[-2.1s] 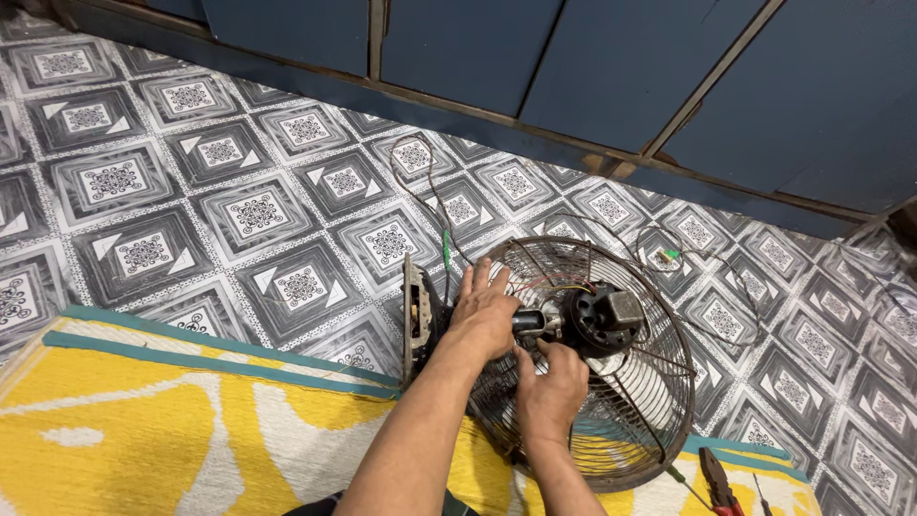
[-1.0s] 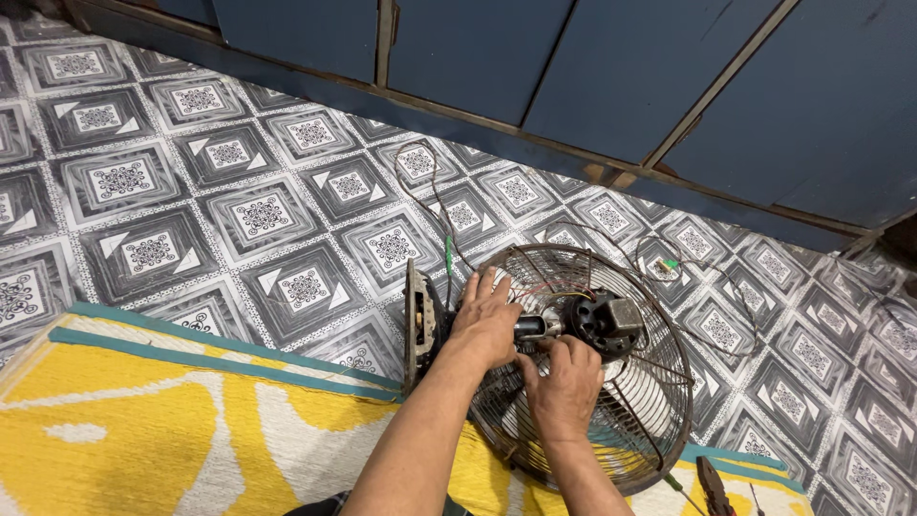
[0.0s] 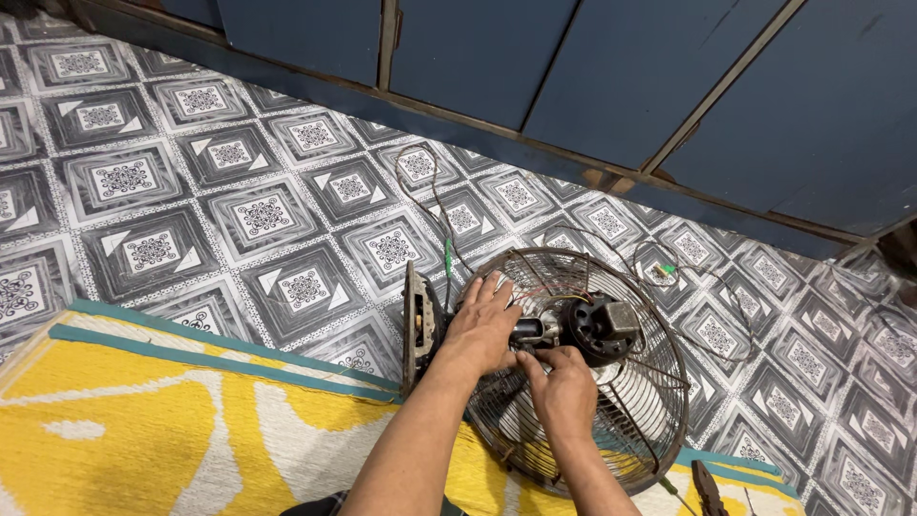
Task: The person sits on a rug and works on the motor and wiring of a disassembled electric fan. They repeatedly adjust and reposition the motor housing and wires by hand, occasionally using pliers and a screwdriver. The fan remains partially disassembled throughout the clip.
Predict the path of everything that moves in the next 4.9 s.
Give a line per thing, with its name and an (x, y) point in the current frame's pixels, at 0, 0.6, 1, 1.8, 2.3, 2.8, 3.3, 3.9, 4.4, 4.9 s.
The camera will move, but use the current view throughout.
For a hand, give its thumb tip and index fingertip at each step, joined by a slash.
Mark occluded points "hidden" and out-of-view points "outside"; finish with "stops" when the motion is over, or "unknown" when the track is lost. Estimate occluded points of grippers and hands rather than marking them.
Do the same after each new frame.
small black knob: hidden hidden hidden (534, 357) (532, 363) (538, 359) (543, 355) (542, 354) (541, 354) (581, 378)
left hand: (512, 361)/(512, 314) (505, 361)/(512, 312) (494, 349)/(511, 318) (502, 345)/(517, 314) (501, 349)/(511, 321) (504, 346)/(516, 318) (511, 363)/(511, 318) (509, 361)/(511, 323) (517, 362)/(511, 314) (509, 362)/(514, 311)
right hand: (521, 356)/(539, 358) (516, 356)/(537, 356) (515, 360)/(540, 357) (519, 353)/(538, 358) (516, 360)/(539, 358) (528, 344)/(527, 363) (527, 348)/(545, 346) (528, 364)/(526, 345) (525, 352)/(527, 366) (563, 377)/(572, 371)

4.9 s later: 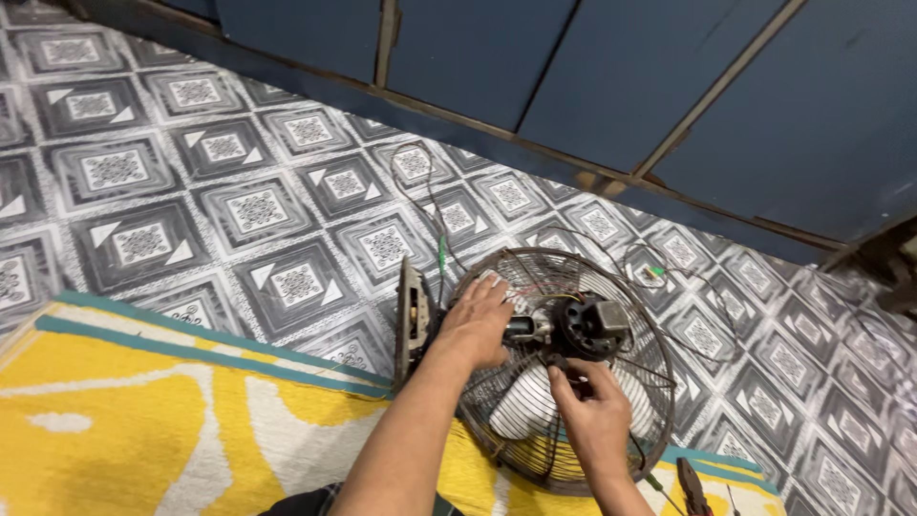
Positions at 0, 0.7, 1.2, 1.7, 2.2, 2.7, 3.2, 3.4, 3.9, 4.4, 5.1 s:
small black knob: (572, 374) (629, 395) (618, 398) (599, 400) (614, 398) (603, 396) (603, 396) (602, 395) (615, 391) (613, 391) (602, 393)
electric fan with wire cage and black stand: (566, 357) (608, 368) stops
left hand: (502, 359)/(506, 308) (621, 402)/(614, 380) (600, 398)/(604, 388) (586, 397)/(585, 388) (586, 389)/(578, 351) (528, 407)/(516, 343) (521, 422)/(505, 365) (520, 423)/(504, 373) (518, 424)/(498, 376) (521, 422)/(502, 383) (516, 417)/(495, 377)
right hand: (554, 373)/(564, 367) (627, 414)/(656, 391) (617, 420)/(640, 392) (603, 419)/(620, 393) (606, 417)/(627, 389) (600, 414)/(615, 388) (599, 412)/(614, 387) (598, 413)/(613, 386) (610, 407)/(625, 380) (608, 407)/(625, 381) (596, 410)/(612, 384)

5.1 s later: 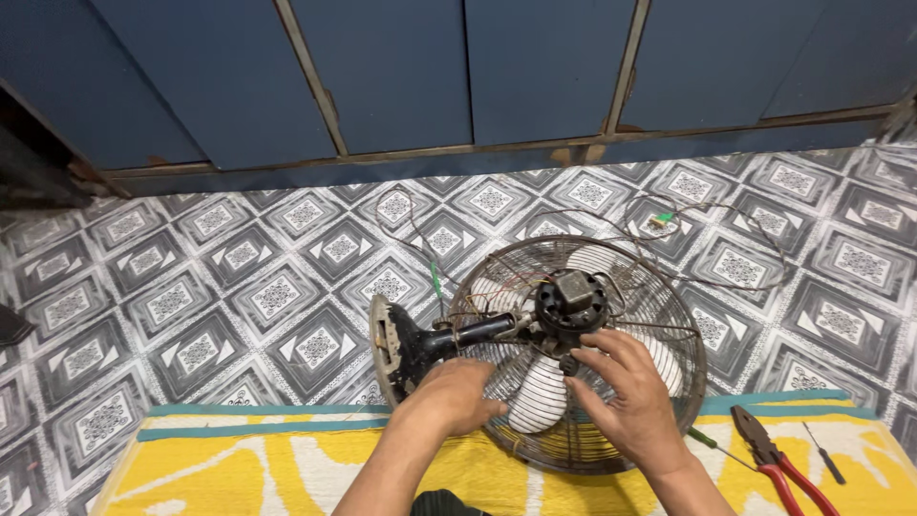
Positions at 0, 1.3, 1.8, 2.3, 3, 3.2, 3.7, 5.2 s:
small black knob: (569, 364) outside (728, 378) (532, 354) (516, 347) (513, 346) (519, 343) (534, 339)
left hand: (502, 410)/(483, 379) (527, 374)/(509, 324) (509, 310)/(498, 277) (489, 316)/(500, 293) (481, 326)/(498, 317) (481, 326)/(498, 318) (492, 320)/(507, 313) (508, 351)/(494, 315)
right hand: (568, 383)/(575, 353) outside (731, 413)/(745, 368) (533, 368)/(535, 346) (519, 360)/(522, 340) (516, 357)/(520, 338) (513, 353)/(528, 341) (519, 342)/(537, 342)

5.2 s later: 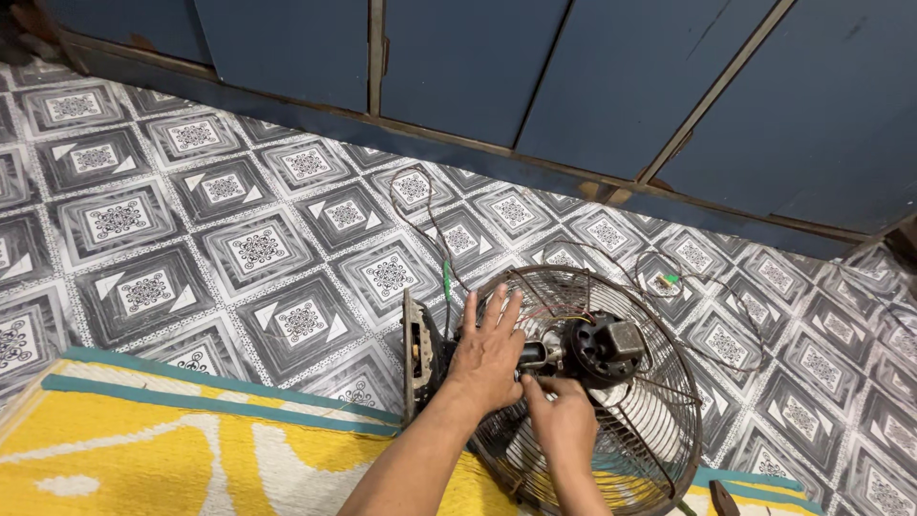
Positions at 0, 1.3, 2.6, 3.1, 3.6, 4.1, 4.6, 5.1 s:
small black knob: (542, 377) (526, 368) (559, 377) (590, 389) (594, 308) (608, 300) stops
left hand: (515, 383)/(508, 341) (512, 386)/(517, 336) (512, 390)/(511, 341) (518, 380)/(512, 340) (521, 383)/(511, 347) (533, 386)/(526, 356) stops
right hand: (527, 377)/(541, 380) (546, 387)/(525, 374) (570, 408)/(559, 392) (590, 402)/(601, 378) (587, 317)/(601, 299) (603, 317)/(622, 299) stops

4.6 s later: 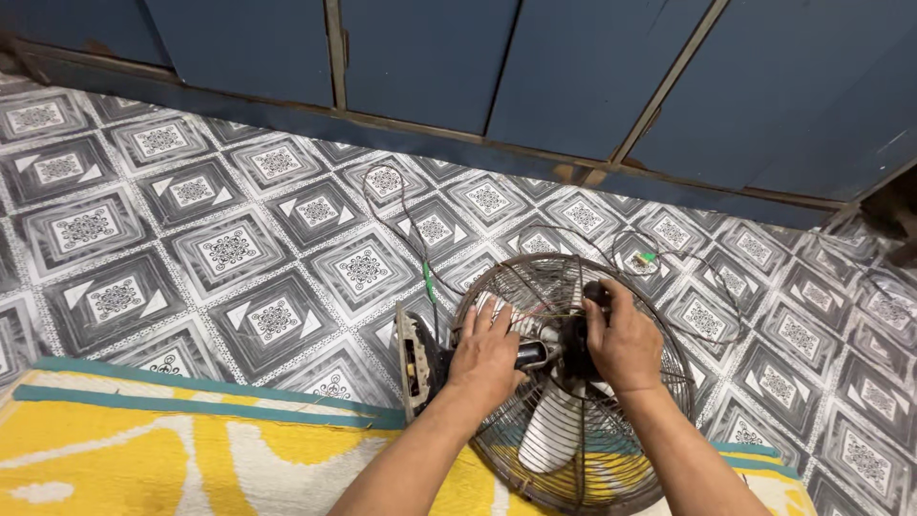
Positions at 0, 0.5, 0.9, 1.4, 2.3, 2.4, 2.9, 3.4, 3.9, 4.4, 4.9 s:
small black knob: (595, 291) (593, 287) (587, 290) (592, 295) (592, 298) (588, 303) (561, 391) (545, 385) (533, 384) stops
left hand: (523, 380)/(512, 344) (521, 381)/(511, 349) (520, 378)/(510, 338) (523, 378)/(515, 335) (522, 378)/(517, 337) (521, 377)/(521, 337) (509, 375)/(512, 343) (493, 368)/(516, 342) (499, 371)/(516, 342) (531, 399)/(515, 338) (528, 396)/(513, 342)
right hand: (589, 304)/(607, 284) (588, 305)/(606, 285) (580, 297)/(600, 278) (586, 306)/(601, 288) (583, 308)/(596, 290) (584, 316)/(596, 296) (563, 405)/(568, 378) (547, 398)/(549, 373) (540, 391)/(534, 375) (537, 390)/(535, 372) (539, 386)/(539, 363)

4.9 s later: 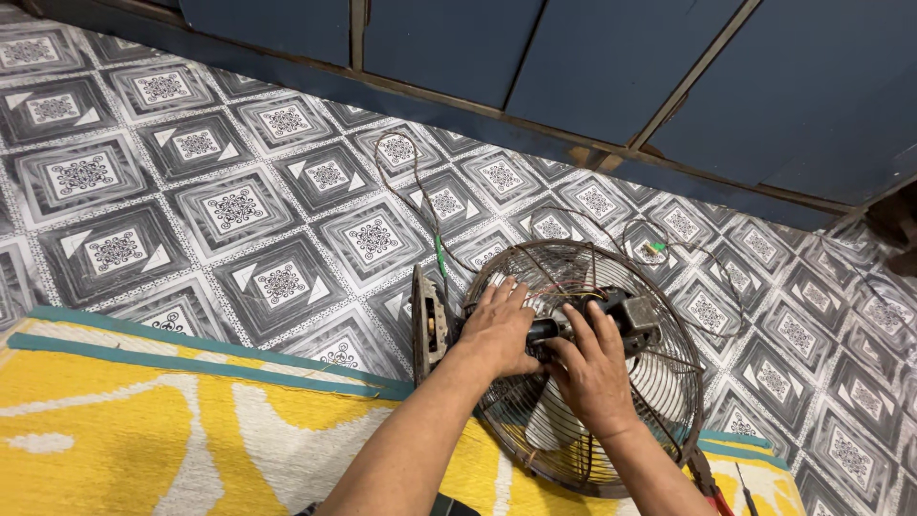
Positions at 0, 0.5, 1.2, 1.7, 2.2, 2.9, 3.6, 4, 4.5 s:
small black knob: (545, 354) (555, 357) hidden hidden hidden (682, 374) (736, 415) (726, 429) hidden
left hand: (537, 371)/(524, 317) (538, 368)/(521, 321) (530, 363)/(518, 324) (528, 368)/(521, 324) (519, 360)/(522, 329) (535, 326)/(525, 323) (533, 319)/(523, 326) (534, 320)/(527, 317) (520, 357)/(505, 331)
right hand: (548, 362)/(551, 339) (547, 367)/(562, 359) (543, 350)/(553, 360) (549, 348)/(545, 367) (538, 351)/(539, 361) (673, 388)/(688, 366) (736, 421)/(739, 407) (743, 373)/(760, 357) (538, 309)/(556, 309)

